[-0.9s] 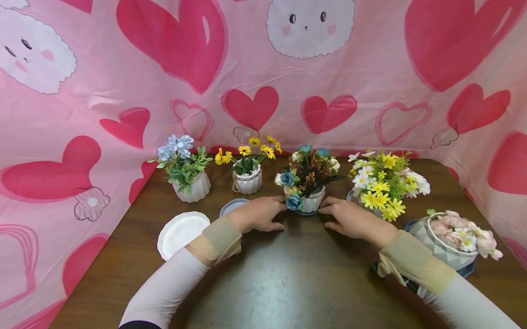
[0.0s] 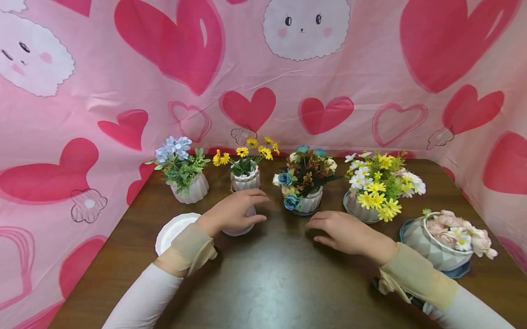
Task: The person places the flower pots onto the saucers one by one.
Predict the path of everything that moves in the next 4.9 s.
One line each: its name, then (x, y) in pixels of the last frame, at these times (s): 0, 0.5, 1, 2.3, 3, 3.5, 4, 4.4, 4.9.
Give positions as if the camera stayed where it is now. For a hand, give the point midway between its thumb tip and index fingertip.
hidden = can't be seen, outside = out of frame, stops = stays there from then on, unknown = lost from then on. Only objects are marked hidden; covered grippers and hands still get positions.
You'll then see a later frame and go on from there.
small grey-blue saucer: (238, 222) (238, 222) (238, 222) (248, 222) (270, 234) (282, 240) stops
left hand: (268, 211) (244, 193) (233, 184) (230, 176) (240, 173) (243, 171) stops
right hand: (311, 236) (278, 248) (255, 249) (262, 253) (287, 264) (301, 270) (304, 272) stops

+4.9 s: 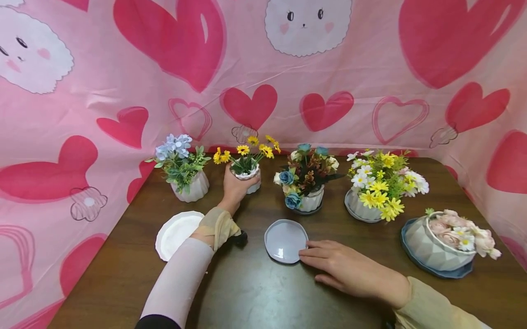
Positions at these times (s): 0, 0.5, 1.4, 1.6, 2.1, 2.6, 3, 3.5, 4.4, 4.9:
white pot of yellow sunflowers: (246, 175) (246, 175) (244, 174) (243, 174) (241, 174) (239, 175) (237, 176) (237, 177) (239, 181) (237, 184)
left hand: (247, 169) (247, 168) (246, 168) (245, 167) (243, 168) (242, 169) (240, 169) (239, 171) (241, 173) (240, 178)

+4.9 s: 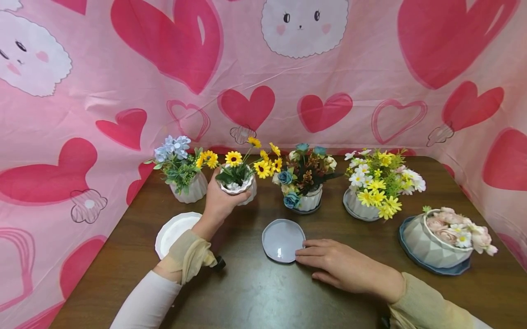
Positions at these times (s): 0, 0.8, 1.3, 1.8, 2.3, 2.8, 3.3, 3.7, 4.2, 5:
white pot of yellow sunflowers: (236, 185) (237, 190) (239, 193) (245, 199) (249, 203) (253, 207) (255, 209) (257, 212) (260, 215) (263, 218)
small grey-blue saucer: (283, 240) (280, 245) (279, 247) stops
left hand: (239, 178) (238, 182) (239, 186) (247, 193) (253, 198) (256, 202) (259, 205) (261, 206) (263, 208) (267, 212)

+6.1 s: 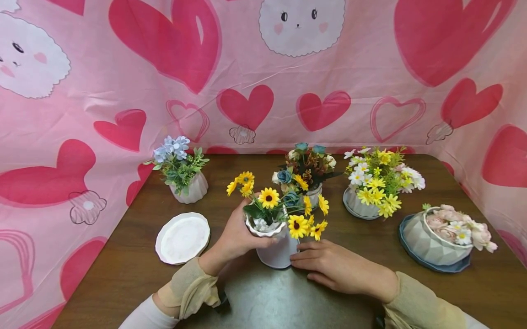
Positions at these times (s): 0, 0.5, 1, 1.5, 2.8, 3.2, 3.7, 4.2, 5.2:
white pot of yellow sunflowers: (266, 223) (267, 223) (268, 224) (269, 226) (272, 230) (273, 232) (275, 234) stops
left hand: (269, 217) (269, 218) (271, 220) (273, 221) (276, 226) (276, 228) (278, 230) (279, 231) (280, 234)

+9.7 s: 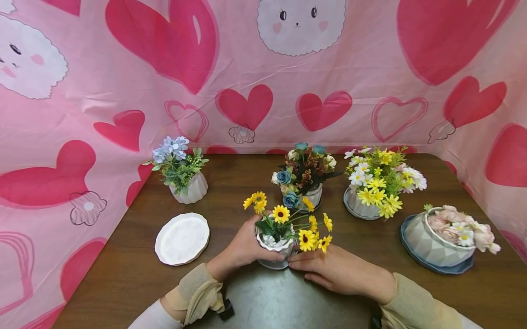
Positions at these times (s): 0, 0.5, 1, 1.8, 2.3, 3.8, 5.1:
left hand: (279, 237) (278, 236) (278, 236) (279, 236) (278, 236) (256, 241) (253, 244)

